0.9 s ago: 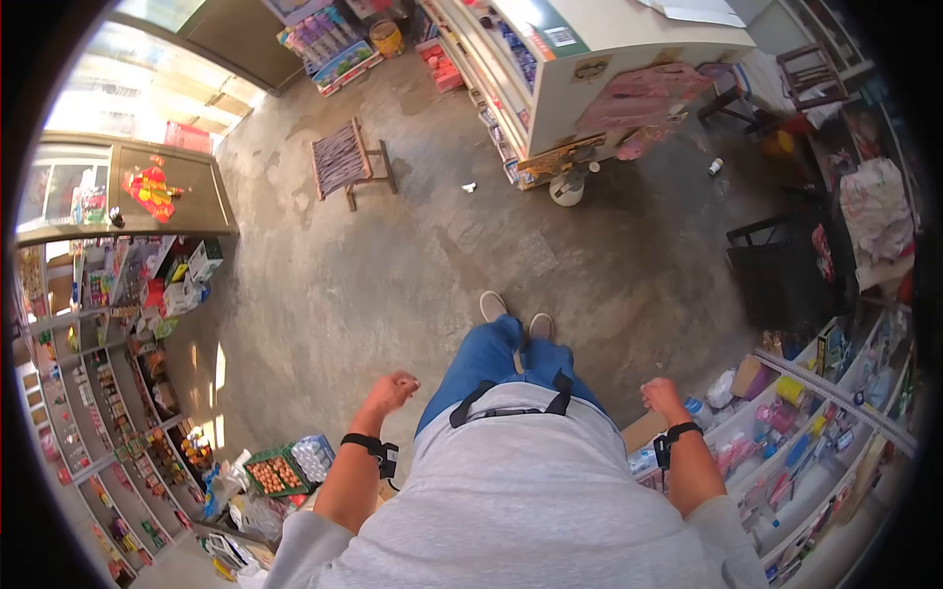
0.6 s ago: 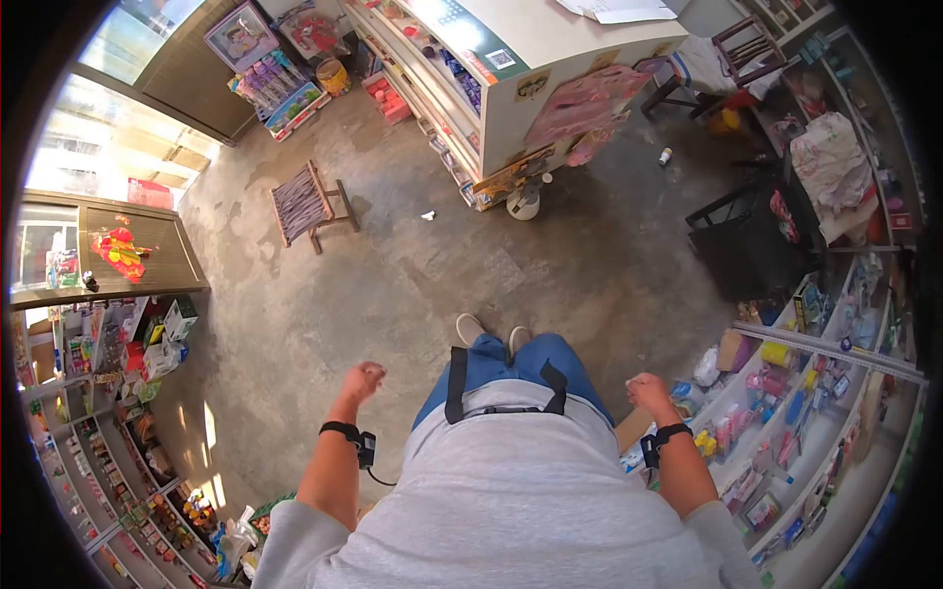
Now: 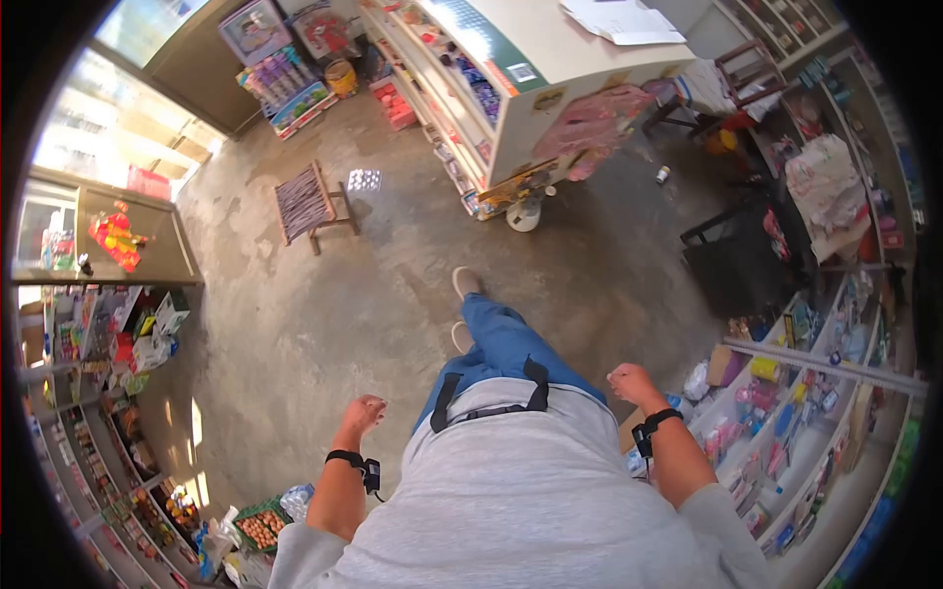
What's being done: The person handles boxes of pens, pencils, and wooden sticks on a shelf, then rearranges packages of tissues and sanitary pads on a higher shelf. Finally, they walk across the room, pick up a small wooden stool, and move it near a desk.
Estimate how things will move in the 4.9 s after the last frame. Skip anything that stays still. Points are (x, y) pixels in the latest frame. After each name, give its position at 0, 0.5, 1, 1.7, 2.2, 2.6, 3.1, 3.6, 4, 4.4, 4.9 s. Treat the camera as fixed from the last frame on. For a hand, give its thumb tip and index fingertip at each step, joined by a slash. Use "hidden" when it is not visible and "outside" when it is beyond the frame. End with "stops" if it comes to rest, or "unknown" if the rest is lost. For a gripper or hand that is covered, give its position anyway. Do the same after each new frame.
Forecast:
left hand: (383, 402)/(383, 403) (386, 406)/(386, 406) (451, 390)/(447, 389) (459, 424)/(454, 423) (459, 408)/(453, 407) (467, 393)/(460, 393) (459, 399)/(452, 400) (485, 401)/(481, 401) (517, 346)/(511, 345) (573, 239)/(568, 237) (674, 147)/(663, 149)
right hand: (609, 377)/(611, 383) (591, 346)/(595, 351) (650, 380)/(652, 381) (640, 344)/(642, 347) (641, 341)/(643, 345) (643, 362)/(644, 368) (641, 354)/(642, 359) (657, 346)/(658, 348) (673, 371)/(672, 373) (684, 375)/(683, 367) (739, 286)/(735, 288)

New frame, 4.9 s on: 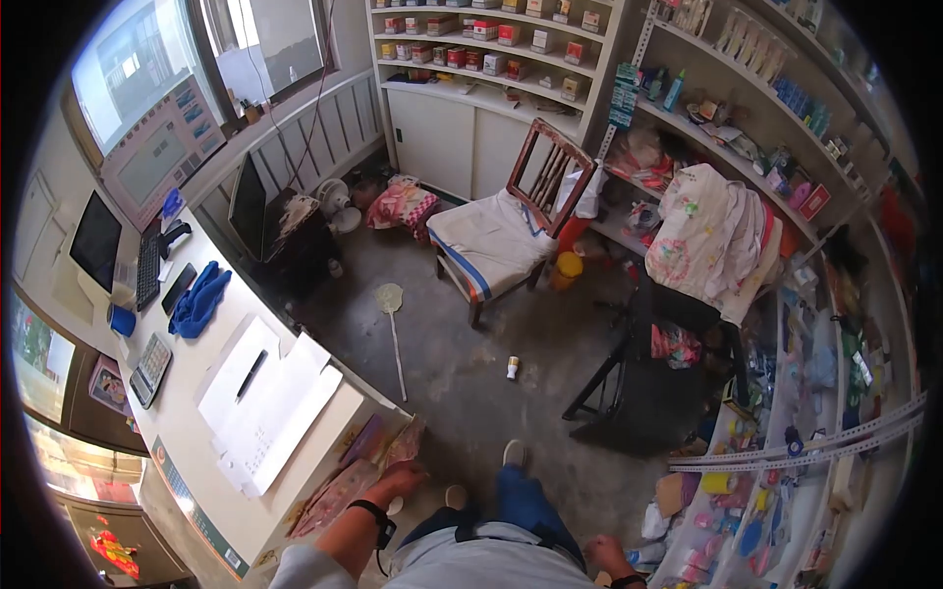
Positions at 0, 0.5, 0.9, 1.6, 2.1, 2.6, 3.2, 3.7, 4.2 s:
wooden chair with white cloth seat cover: (504, 233) (504, 233) (504, 233) (511, 220) (507, 211) (525, 243) (537, 225) (470, 200) hidden
left hand: (428, 476)/(423, 475) (430, 411)/(429, 414) (408, 354)/(409, 362) (385, 348)/(386, 360) (377, 303)/(376, 314) (332, 263)/(332, 272) (369, 223)/(367, 232) (423, 202)/(423, 212) (425, 228)/(429, 234)
right hand: (587, 547)/(586, 546) (619, 360)/(622, 363) (589, 236)/(593, 240) (583, 164)/(591, 166) (581, 166)/(595, 175) (610, 263)/(614, 267) (613, 222)/(624, 219) (553, 156)/(564, 160) (551, 155)/(555, 157)

